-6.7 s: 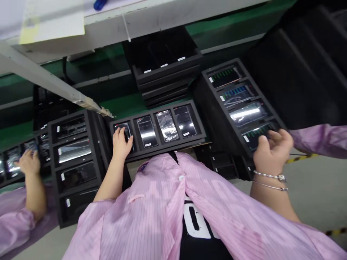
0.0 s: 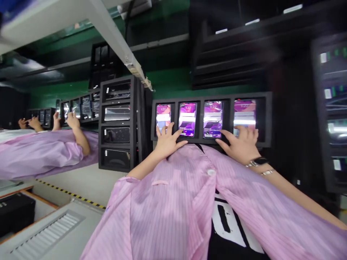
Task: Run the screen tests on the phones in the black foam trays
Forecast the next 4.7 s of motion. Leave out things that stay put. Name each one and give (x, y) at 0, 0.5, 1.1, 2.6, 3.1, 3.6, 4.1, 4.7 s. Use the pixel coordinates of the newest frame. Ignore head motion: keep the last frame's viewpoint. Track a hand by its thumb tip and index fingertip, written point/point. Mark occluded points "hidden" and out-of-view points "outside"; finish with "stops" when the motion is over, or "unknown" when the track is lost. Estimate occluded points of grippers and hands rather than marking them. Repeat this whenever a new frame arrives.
left hand: (186, 142)/(182, 129) (183, 117)/(175, 100) (182, 131)/(178, 121) (185, 130)/(181, 121) (185, 135)/(180, 122) (187, 134)/(181, 119) (189, 143)/(185, 126) (189, 142)/(186, 128)
right hand: (219, 138)/(222, 130) (225, 116)/(235, 100) (209, 133)/(212, 122) (213, 129)/(217, 121) (210, 137)/(213, 125) (204, 134)/(212, 119) (203, 141)/(207, 126) (203, 141)/(206, 131)

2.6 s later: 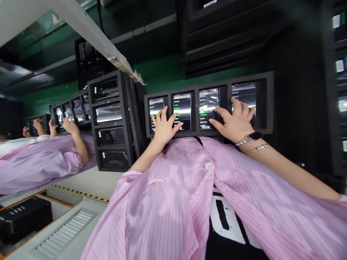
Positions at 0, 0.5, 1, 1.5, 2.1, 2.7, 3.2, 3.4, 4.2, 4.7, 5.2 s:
left hand: (182, 123)/(177, 114) (182, 128)/(176, 116) (184, 127)/(177, 113) (187, 136)/(182, 119) (186, 136)/(182, 121) (187, 137)/(182, 122) (187, 136)/(182, 122) (187, 136)/(182, 122) (189, 132)/(182, 114) (178, 125)/(166, 109) (162, 127)/(153, 118)
right hand: (210, 119)/(214, 111) (207, 129)/(210, 115) (202, 126)/(209, 109) (201, 133)/(204, 117) (201, 133)/(203, 123) (201, 134)/(203, 123) (201, 134)/(203, 123) (201, 134)/(203, 124) (203, 129)/(209, 113) (223, 126)/(238, 107) (231, 128)/(245, 111)

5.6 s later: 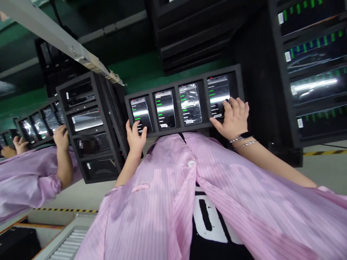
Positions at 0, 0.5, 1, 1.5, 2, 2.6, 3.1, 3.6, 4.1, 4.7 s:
left hand: (145, 128)/(138, 122) (153, 136)/(148, 129) (154, 138)/(149, 130) (154, 137)/(149, 129) (153, 134)/(148, 127) (154, 134)/(148, 127) (148, 122)/(139, 114) (161, 127)/(153, 117) (166, 126)/(160, 115) (150, 127)/(136, 118)
right hand: (209, 118)/(220, 102) (206, 127)/(214, 113) (207, 128)/(214, 115) (207, 129)/(214, 114) (205, 125)/(213, 111) (206, 123)/(213, 109) (207, 116)/(217, 98) (195, 125)/(200, 109) (186, 129)/(186, 115) (202, 127)/(212, 106)

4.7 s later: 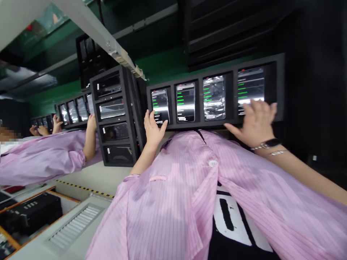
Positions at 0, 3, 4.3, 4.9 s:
left hand: (167, 121)/(154, 111) (165, 124)/(153, 115) (179, 125)/(177, 116) (181, 125)/(176, 113)
right hand: (223, 126)/(239, 104) (240, 111)/(251, 97) (230, 127)/(235, 113) (210, 127)/(209, 115)

